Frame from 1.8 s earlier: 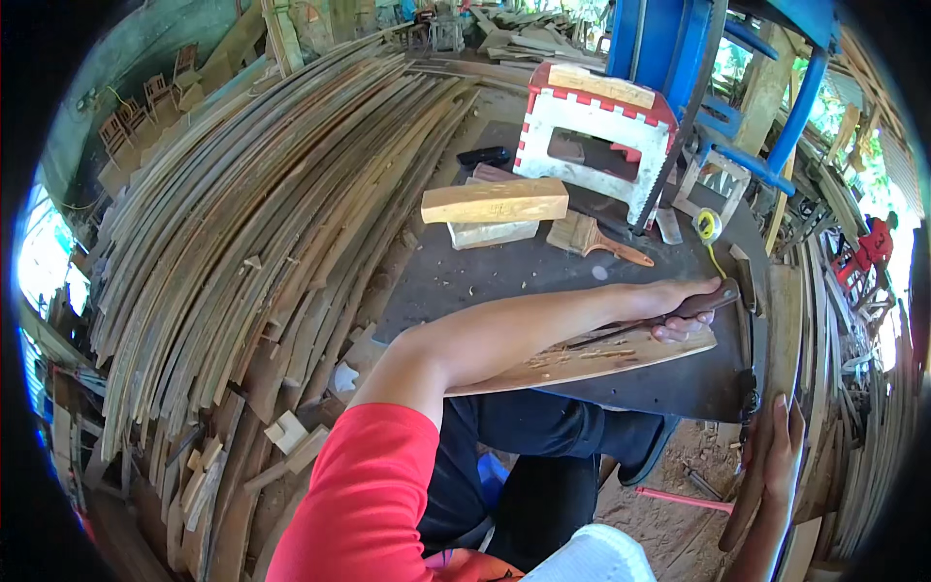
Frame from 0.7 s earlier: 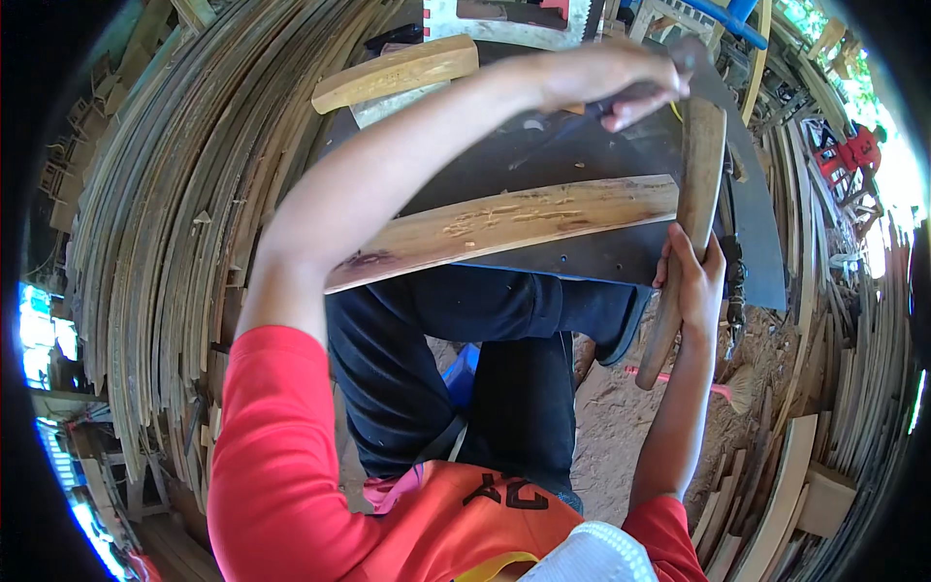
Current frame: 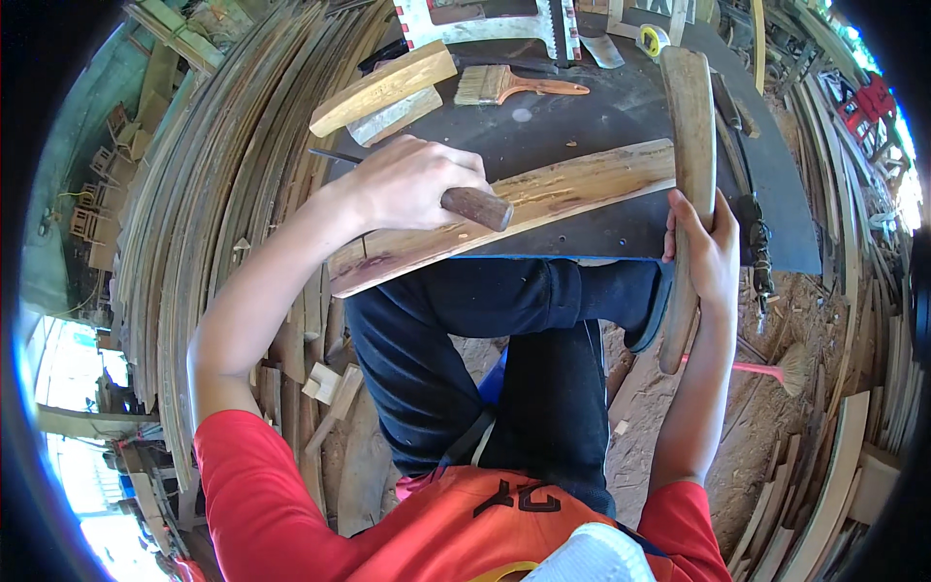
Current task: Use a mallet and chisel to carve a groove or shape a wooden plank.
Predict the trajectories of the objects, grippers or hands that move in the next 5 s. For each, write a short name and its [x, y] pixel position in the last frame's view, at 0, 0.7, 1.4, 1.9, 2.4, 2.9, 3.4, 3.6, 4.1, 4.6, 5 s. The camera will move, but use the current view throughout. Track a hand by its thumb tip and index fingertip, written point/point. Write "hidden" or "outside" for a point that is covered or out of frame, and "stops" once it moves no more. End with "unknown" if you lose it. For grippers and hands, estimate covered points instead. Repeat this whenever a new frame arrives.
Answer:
chisel with dark wooden handle: [415, 186] [429, 180] [435, 172] [428, 171] [436, 178] [448, 164] [436, 164] [439, 171] [418, 198] [414, 210] [400, 205]
long wooden club mallet: [694, 208] [694, 204] [696, 207] [696, 207] [696, 209] [696, 202] [693, 203] [707, 184] [618, 143] [627, 146] [632, 162]
wooden plank with chisel marks: [506, 207] [506, 207] [506, 207] [506, 207] [506, 207] [506, 207] [506, 207] [506, 207] [503, 209] [500, 213] [485, 214]
left hand: [456, 211]/[483, 195] [467, 206]/[468, 199] [476, 206]/[474, 189] [463, 203]/[467, 191] [477, 206]/[473, 194] [475, 209]/[476, 189] [466, 199]/[471, 189] [468, 201]/[470, 189] [448, 209]/[473, 195] [457, 217]/[468, 202] [440, 202]/[452, 191]
right hand: [672, 190]/[679, 204] [679, 193]/[681, 200] [684, 188]/[684, 199] [683, 188]/[683, 200] [684, 191]/[684, 202] [686, 189]/[686, 201] [682, 189]/[682, 198] [689, 177]/[688, 187] [583, 109]/[591, 131] [598, 104]/[606, 134] [594, 104]/[600, 130]

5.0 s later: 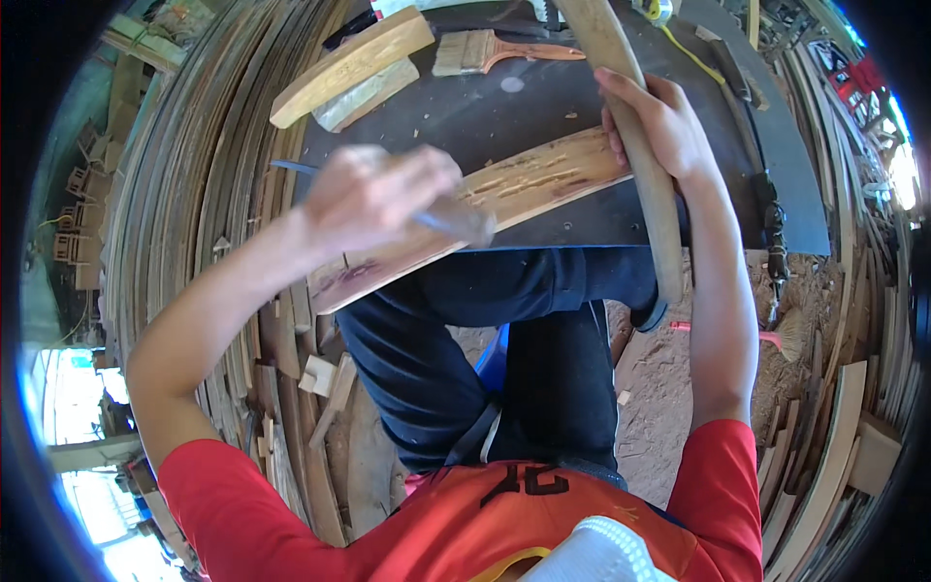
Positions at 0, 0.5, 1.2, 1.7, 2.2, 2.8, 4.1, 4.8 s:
chisel with dark wooden handle: [381, 196] [253, 218] [530, 75] [518, 76] [546, 74] [589, 109] [587, 103] [614, 141]
long wooden club mallet: [643, 138] [640, 137] [641, 137] [643, 133] [637, 123] [647, 120] [637, 119] [684, 132]
wooden plank with chisel marks: [480, 201] [466, 208] [472, 208] [474, 210] [477, 208] [488, 210] [472, 222] [500, 210]
left hand: [426, 188]/[439, 176] [315, 228]/[301, 216] outside/[588, 17] outside/[560, 18] outside/[594, 56] [705, 62]/[638, 114] [641, 71]/[613, 128] [665, 111]/[612, 180]
right hand: [600, 73]/[605, 101] [598, 71]/[606, 104] [601, 70]/[609, 103] [602, 71]/[609, 102] [611, 73]/[618, 107] [642, 93]/[623, 106] [633, 92]/[623, 111] [677, 97]/[662, 103]

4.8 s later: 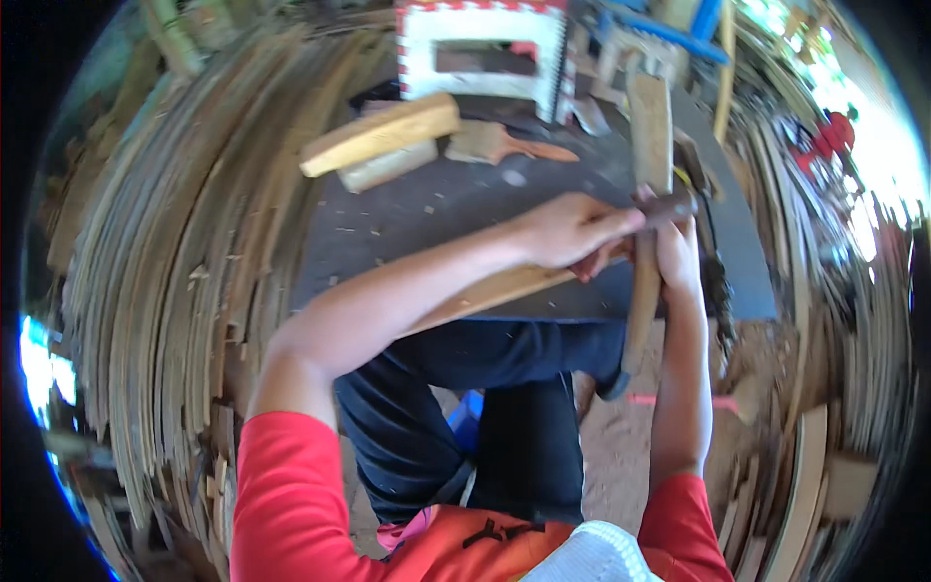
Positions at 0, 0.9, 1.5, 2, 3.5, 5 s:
chisel with dark wooden handle: [596, 236] [586, 213] [587, 220] [583, 227] [563, 206] [580, 216]
long wooden club mallet: [650, 226] [720, 276] [758, 294] [725, 315] [676, 287] [668, 264]
left hand: [639, 213]/[591, 266] [623, 179]/[600, 229] [632, 192]/[600, 237] [630, 202]/[591, 247] [598, 152]/[576, 210] [622, 168]/[596, 226]
right hand: [648, 197]/[634, 201] [721, 255]/[702, 270] [775, 269]/[743, 278] [744, 288]/[714, 308] [683, 254]/[659, 271] [678, 233]/[649, 248]

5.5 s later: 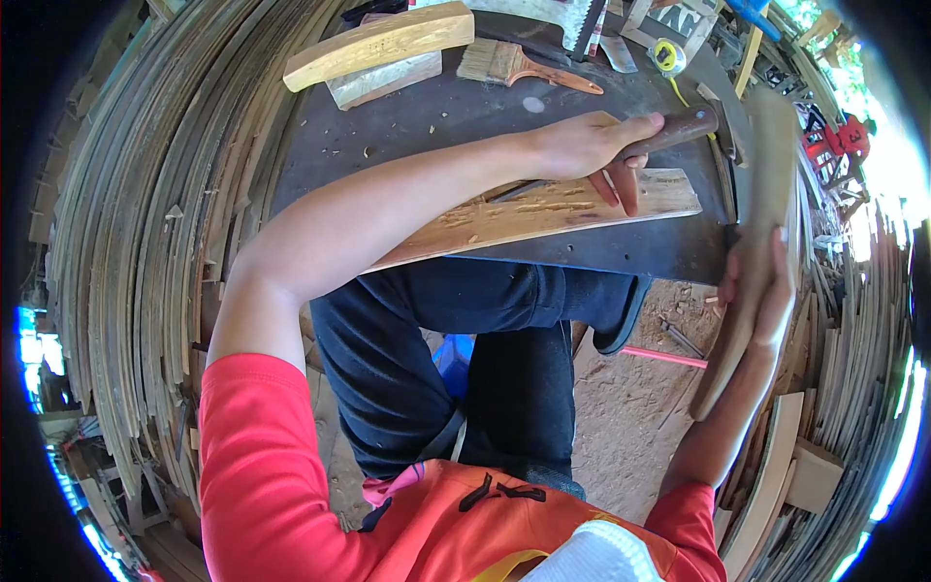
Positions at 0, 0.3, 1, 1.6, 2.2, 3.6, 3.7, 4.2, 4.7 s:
chisel with dark wooden handle: [605, 157] [602, 160] [599, 130] [607, 138] [607, 156] [603, 159] [603, 161] [603, 168] [605, 175]
long wooden club mallet: [759, 255] [759, 262] [698, 211] [780, 241] [753, 259] [689, 205] [685, 207] [702, 217] [748, 289]
left hand: [665, 113]/[621, 168] [661, 118]/[615, 171] [644, 68]/[621, 134] [651, 77]/[623, 142] [665, 113]/[620, 169] [643, 168]/[613, 140] [648, 169]/[616, 143] [650, 172]/[614, 156] [650, 179]/[614, 172]
right hand: [782, 227]/[739, 231] [780, 238]/[737, 243] [713, 185]/[676, 196] [798, 209]/[747, 205] [769, 231]/[728, 236] [714, 176]/[675, 175] [717, 177]/[677, 176] [723, 185]/[681, 180] [765, 264]/[725, 264]

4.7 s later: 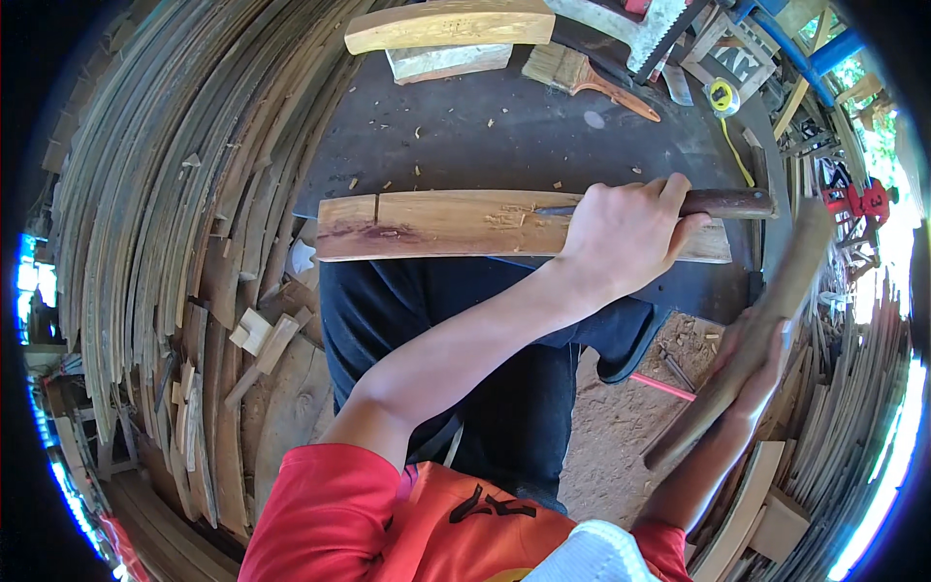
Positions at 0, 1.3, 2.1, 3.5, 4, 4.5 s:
chisel with dark wooden handle: [655, 205] [484, 154] [517, 187] [505, 158] [506, 161] [508, 236]
long wooden club mallet: [762, 338] [712, 246] stops
wooden plank with chisel marks: [521, 223] [556, 224] [534, 225] [535, 223] [536, 225] [544, 221]
left hand: [696, 218]/[664, 203] [517, 206]/[497, 171] [508, 201]/[510, 190] [512, 187]/[499, 173] [508, 191]/[492, 172] [504, 251]/[499, 231]
right hand: [783, 317]/[744, 310] [742, 221]/[703, 216] stops

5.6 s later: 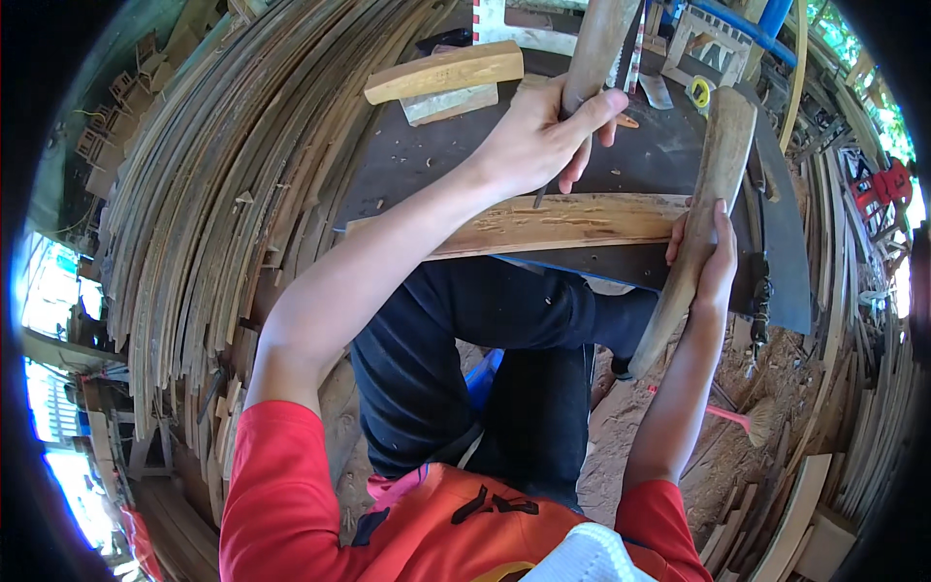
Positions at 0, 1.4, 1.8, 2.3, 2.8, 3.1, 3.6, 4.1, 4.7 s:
chisel with dark wooden handle: [576, 96] [535, 115] [494, 96] [533, 105] [521, 126] [525, 124] [518, 119] [524, 126] [540, 125]
wooden plank with chisel marks: [527, 223] [529, 224] [530, 224] [533, 225] [539, 232] [538, 232] [543, 228] stops
left hand: [620, 89]/[604, 140] [588, 131]/[545, 106] [534, 49]/[527, 79] [531, 27]/[545, 44] [536, 36]/[545, 50] [527, 29]/[542, 40] [525, 32]/[531, 51] [545, 40]/[538, 41] [568, 55]/[548, 50]

